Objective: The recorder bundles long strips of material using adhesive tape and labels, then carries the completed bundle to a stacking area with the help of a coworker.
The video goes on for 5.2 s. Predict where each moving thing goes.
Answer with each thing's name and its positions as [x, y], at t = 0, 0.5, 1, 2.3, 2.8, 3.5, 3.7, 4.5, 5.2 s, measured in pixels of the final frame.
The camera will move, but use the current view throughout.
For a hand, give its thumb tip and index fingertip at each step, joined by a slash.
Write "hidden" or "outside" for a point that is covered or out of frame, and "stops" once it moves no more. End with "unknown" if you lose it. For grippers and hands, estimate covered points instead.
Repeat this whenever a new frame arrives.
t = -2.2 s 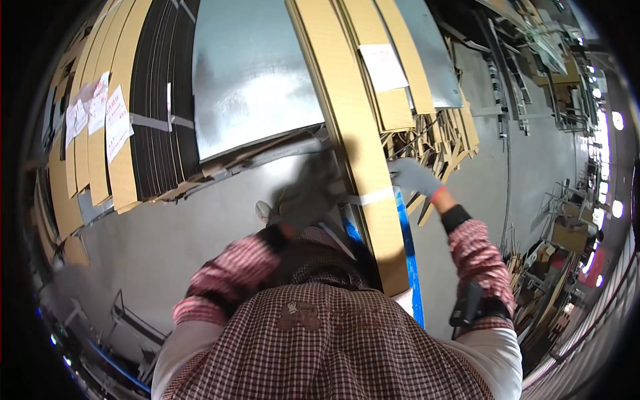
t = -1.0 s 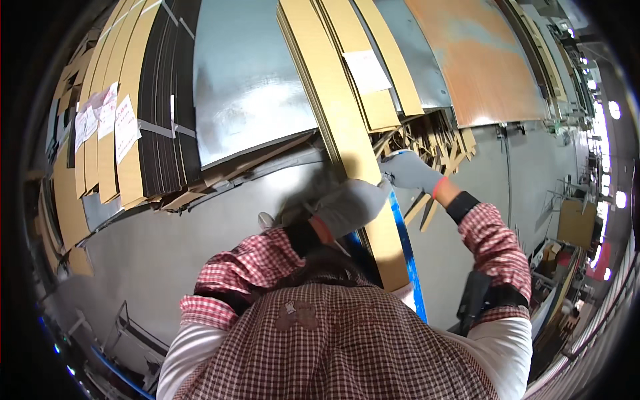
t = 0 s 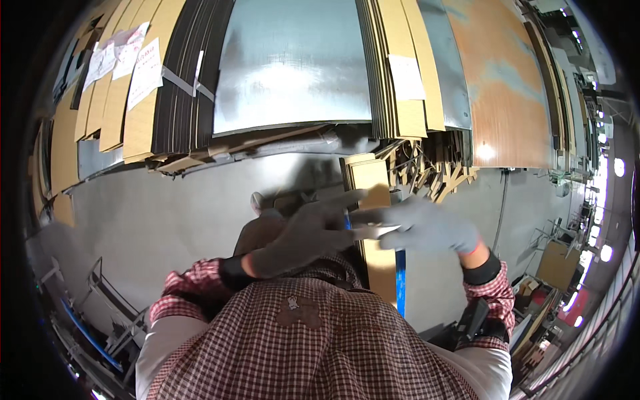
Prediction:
bundle of long tan strips: [379, 255] [379, 255] [379, 255] [389, 351] [276, 338] [388, 392] [392, 307] [235, 25] [235, 25]
bundle of long tan strips: [393, 52] [393, 52] [393, 52] [393, 52] [393, 52] [393, 52] [393, 52] [393, 52] [417, 49]
roll of white tape: [376, 230] [395, 212] [408, 199] hidden hidden hidden hidden hidden hidden
left hand: [352, 236]/[355, 199] [356, 194]/[359, 184] [387, 200]/[391, 190] [258, 244]/[299, 226] [277, 319]/[297, 302] [368, 352]/[389, 358] [319, 150]/[363, 157] [388, 89]/[377, 91] [401, 125]/[389, 114]
right hand: [385, 235]/[370, 223] [400, 172]/[416, 165] [423, 210]/[426, 190] [366, 346]/[378, 336] [271, 322]/[298, 314] unknown

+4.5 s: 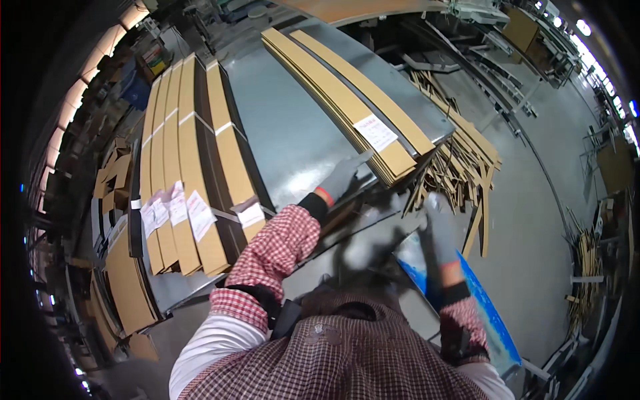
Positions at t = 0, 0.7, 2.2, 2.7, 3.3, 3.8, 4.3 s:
bundle of long tan strips: [332, 100] [364, 112] [378, 148] [374, 145] [370, 144] [390, 183] [411, 191]
roll of white tape: hidden hidden hidden [440, 205] [424, 185] [426, 206] [428, 202]
left hand: [368, 153]/[365, 158] [392, 171]/[382, 169] [390, 234]/[395, 227] [429, 216]/[425, 207] [423, 218]/[413, 215] [413, 238]/[414, 218] [413, 233]/[414, 222]
right hand: [427, 199]/[423, 202] [420, 198]/[410, 190] [417, 226]/[430, 193] [437, 208]/[439, 195] [422, 195]/[421, 190] [440, 225]/[428, 220] [428, 211]/[421, 200]

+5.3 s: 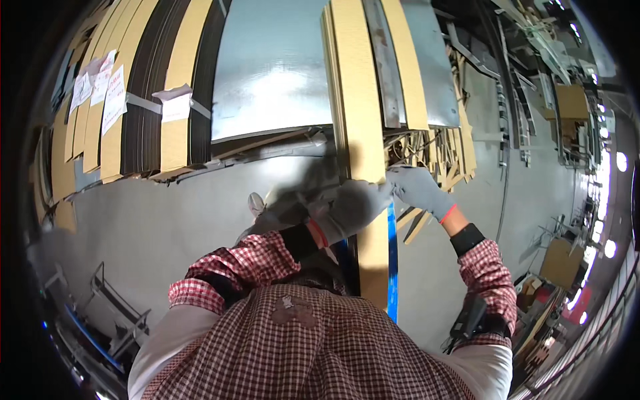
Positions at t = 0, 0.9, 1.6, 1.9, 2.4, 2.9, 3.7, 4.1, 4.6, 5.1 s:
bundle of long tan strips: [363, 155] [361, 250] [367, 233] [373, 224] [374, 246] [375, 247] [354, 348] [282, 316] [340, 336] [453, 305]
roll of white tape: [394, 178] [369, 211] [383, 211] [389, 211] [394, 174] [372, 77] [305, 49] stops
left hand: [391, 200]/[382, 192] [351, 219]/[363, 173] [341, 192]/[346, 186] [350, 205]/[356, 193] [384, 190]/[382, 170] [375, 203]/[390, 194] [236, 284]/[275, 272] [282, 321]/[297, 309] outside [320, 343]/[383, 358]
right hand: [390, 184]/[386, 182] [368, 234]/[349, 222] [391, 167]/[410, 155] [368, 202]/[394, 175] [392, 177]/[395, 170] [363, 101]/[365, 67] [340, 359]/[348, 352] [271, 334]/[307, 321] [336, 378]/[374, 367] outside

